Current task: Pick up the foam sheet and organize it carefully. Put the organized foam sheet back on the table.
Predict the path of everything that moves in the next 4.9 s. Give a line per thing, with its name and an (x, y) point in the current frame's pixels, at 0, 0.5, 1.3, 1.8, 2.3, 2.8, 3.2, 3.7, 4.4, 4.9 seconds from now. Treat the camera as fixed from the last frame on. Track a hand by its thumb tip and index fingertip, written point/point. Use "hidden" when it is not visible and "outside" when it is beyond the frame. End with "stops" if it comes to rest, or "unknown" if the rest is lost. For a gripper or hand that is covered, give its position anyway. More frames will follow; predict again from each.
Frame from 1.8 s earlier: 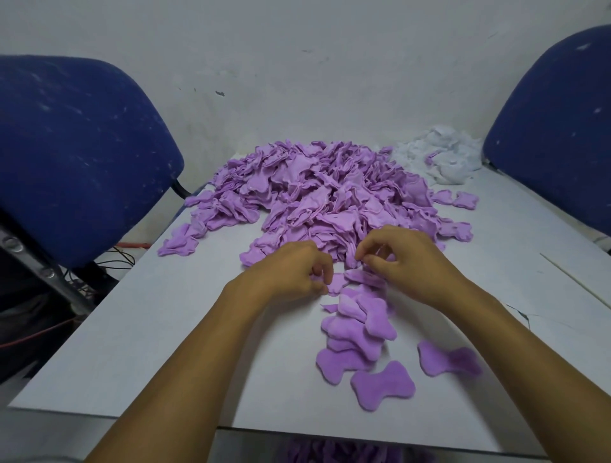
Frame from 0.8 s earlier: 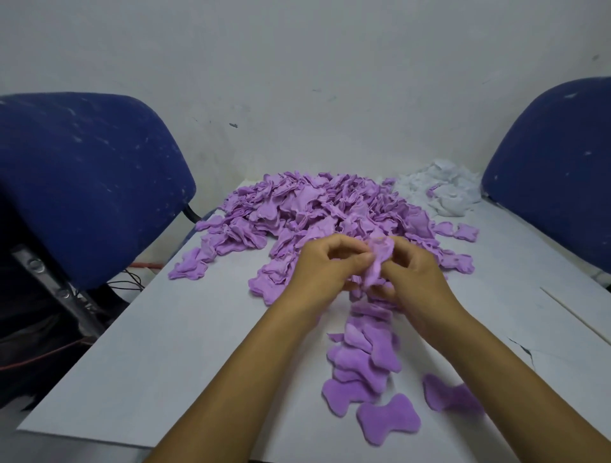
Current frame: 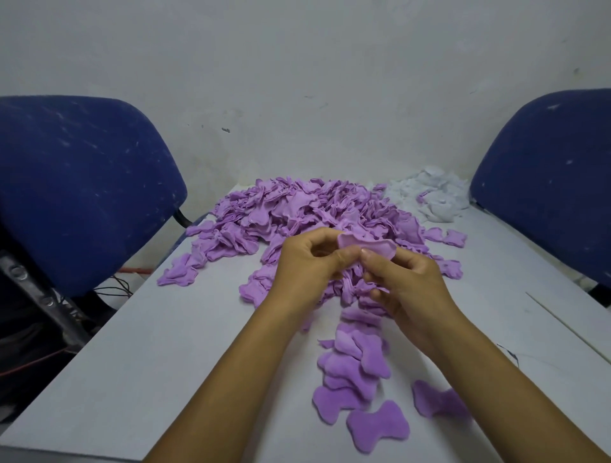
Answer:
purple bone-shaped foam piece: (367, 244) (354, 250) (357, 242) (377, 253) (349, 252) (334, 270) (354, 239) (358, 237) (342, 242) (361, 241)
left hand: (358, 250)/(357, 245) (348, 235)/(346, 238) (357, 248)/(354, 251) (364, 237)/(367, 233) (334, 245)/(342, 242) (332, 246)/(333, 239) (353, 234)/(353, 235) (369, 242)/(359, 256) (335, 230)/(334, 223) (361, 253)/(357, 245)
right hand: (358, 256)/(354, 253) (355, 247)/(342, 250) (365, 257)/(370, 266) (363, 242)/(381, 250) (334, 271)/(334, 239) (339, 264)/(318, 282) (366, 255)/(336, 238) (358, 244)/(374, 255) (348, 259)/(334, 238) (350, 247)/(367, 231)

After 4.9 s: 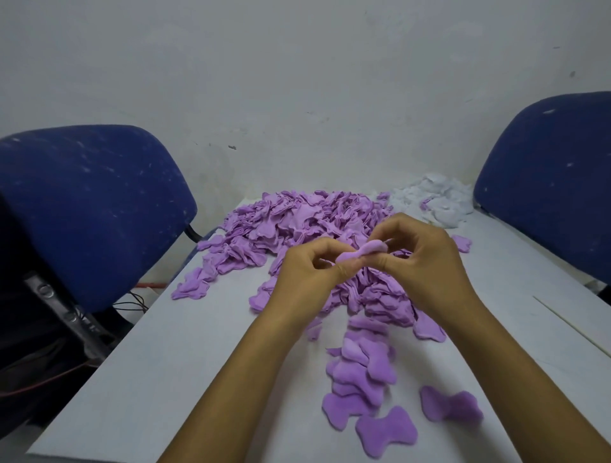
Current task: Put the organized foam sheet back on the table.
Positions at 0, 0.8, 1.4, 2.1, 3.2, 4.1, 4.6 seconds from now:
purple bone-shaped foam piece: (362, 251) (374, 250) (383, 244) (376, 236) (369, 362) stops
purple bone-shaped foam piece: hidden hidden hidden hidden (297, 296) (304, 270) (351, 270)
left hand: (363, 263)/(359, 255) (377, 262)/(381, 261) (368, 247)/(380, 264) (344, 230)/(349, 228) (290, 299)/(298, 294) (290, 275)/(289, 272) (337, 259)/(343, 256)
right hand: (351, 257)/(367, 242) (363, 244)/(364, 238) (373, 233)/(372, 232) (384, 225)/(381, 221) (337, 281)/(335, 286) (323, 282)/(321, 252) (365, 271)/(358, 262)

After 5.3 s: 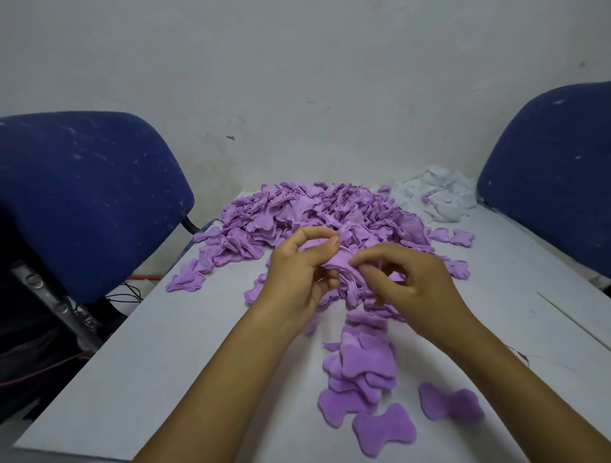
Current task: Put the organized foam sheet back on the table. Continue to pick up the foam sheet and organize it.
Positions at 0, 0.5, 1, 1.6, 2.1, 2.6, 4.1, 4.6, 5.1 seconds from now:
purple bone-shaped foam piece: (342, 261) (334, 286) (359, 246) (357, 255) (364, 249) (403, 260) (369, 264) (368, 253) (371, 249)
left hand: (340, 242)/(338, 238) (333, 255)/(335, 244) (356, 246)/(353, 248) (365, 255)/(363, 254) (366, 251)/(363, 258) (393, 245)/(396, 235) (357, 221)/(379, 232) (370, 252)/(369, 246) (373, 253)/(374, 244)
right hand: (361, 266)/(351, 264) (344, 310)/(337, 318) (361, 262)/(364, 261) (364, 272)/(356, 273) (371, 263)/(378, 269) (380, 256)/(394, 264) (372, 275)/(365, 278) (372, 264)/(366, 263) (371, 260)/(366, 260)

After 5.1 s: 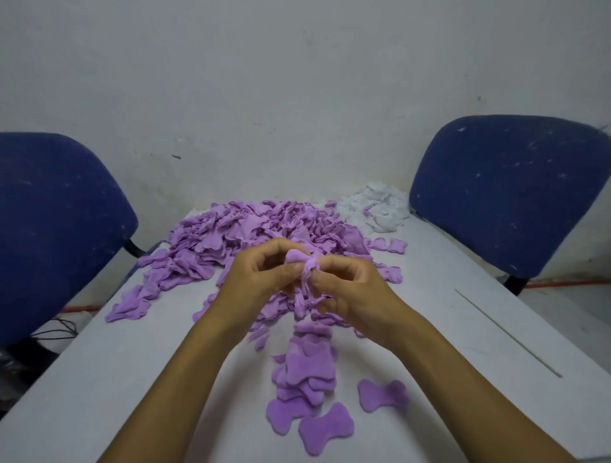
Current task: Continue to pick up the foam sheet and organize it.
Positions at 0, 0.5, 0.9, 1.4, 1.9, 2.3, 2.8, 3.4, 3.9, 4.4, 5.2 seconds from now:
purple bone-shaped foam piece: (305, 264) (298, 263) (313, 273) (282, 264) (290, 263) (285, 260) (292, 271) (283, 271) (280, 261) (276, 257) (285, 266)
left hand: (307, 268)/(309, 260) (303, 269)/(303, 268) (315, 266)/(322, 258) (286, 257)/(277, 246) (292, 270)/(286, 248) (304, 267)/(288, 236) (292, 271)/(290, 264) (294, 251)/(294, 254) (290, 232)/(297, 254) (299, 242)/(299, 255) (293, 259)/(288, 249)
right hand: (303, 275)/(301, 275) (311, 274)/(317, 285) (314, 261)/(330, 270) (306, 261)/(296, 252) (308, 267)/(306, 261) (302, 267)/(301, 256) (297, 271)/(294, 277) (303, 247)/(282, 253) (297, 252)/(314, 276) (301, 237)/(281, 247) (309, 259)/(302, 253)

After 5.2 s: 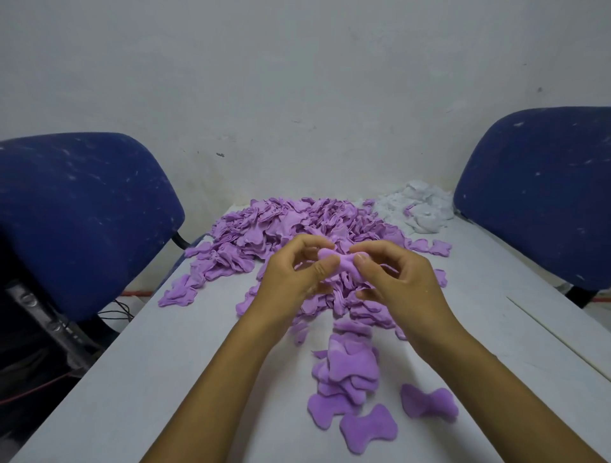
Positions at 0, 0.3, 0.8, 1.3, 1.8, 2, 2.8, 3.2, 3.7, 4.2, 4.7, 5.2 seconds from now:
purple bone-shaped foam piece: (342, 262) (343, 263) (337, 265) (287, 346) stops
purple bone-shaped foam piece: hidden hidden hidden (265, 319) (266, 312) (289, 287) (343, 274) (341, 268) (362, 277) (345, 289) (328, 278) (332, 272)
left hand: (340, 256)/(335, 245) (327, 263)/(328, 250) (319, 257)/(326, 251) (266, 309)/(268, 306) (264, 307)/(260, 310) (273, 280)/(274, 281) (332, 258)/(331, 258) (338, 260)/(334, 266) (357, 289)/(352, 296) (335, 267)/(337, 273) (318, 259)/(315, 259) (308, 231)/(332, 243)
right hand: (356, 257)/(348, 250) (360, 259)/(358, 242) (354, 256)/(348, 251) (332, 284)/(329, 292) (301, 290)/(297, 299) (311, 289)/(307, 278) (353, 254)/(339, 283) (344, 279)/(343, 281) (373, 281)/(374, 283) (333, 282)/(343, 288) (332, 284)/(325, 272) (348, 278)/(330, 279)

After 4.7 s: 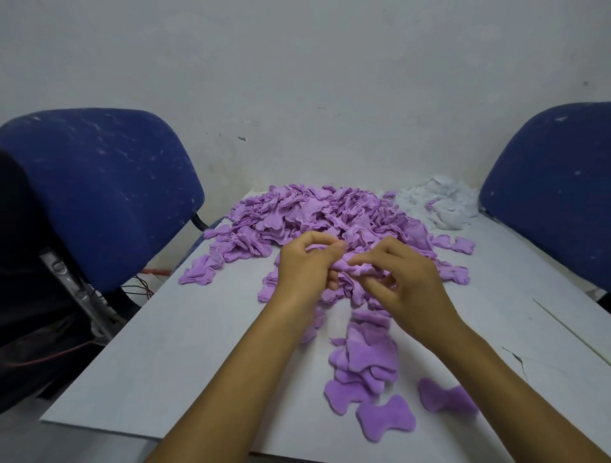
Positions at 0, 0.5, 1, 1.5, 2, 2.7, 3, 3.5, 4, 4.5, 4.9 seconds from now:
purple bone-shaped foam piece: (352, 265) (362, 259) (361, 254) (377, 254) (353, 248) (365, 251) (374, 254) (383, 251) (390, 247) (379, 245) (370, 251)
left hand: (342, 246)/(340, 246) (336, 216)/(359, 231) (360, 242)/(355, 252) (376, 228)/(373, 238) (354, 238)/(349, 232) (362, 271)/(364, 261) (374, 261)/(384, 262) (381, 258)/(382, 266) (407, 269)/(391, 268) (378, 260)/(376, 252) (362, 250)/(367, 244)
right hand: (356, 272)/(349, 260) (379, 265)/(358, 266) (360, 265)/(376, 273) (374, 252)/(384, 263) (363, 251)/(361, 244) (361, 257)/(356, 256) (373, 250)/(375, 246) (380, 253)/(380, 247) (386, 242)/(389, 242) (385, 241)/(385, 242) (378, 243)/(374, 241)

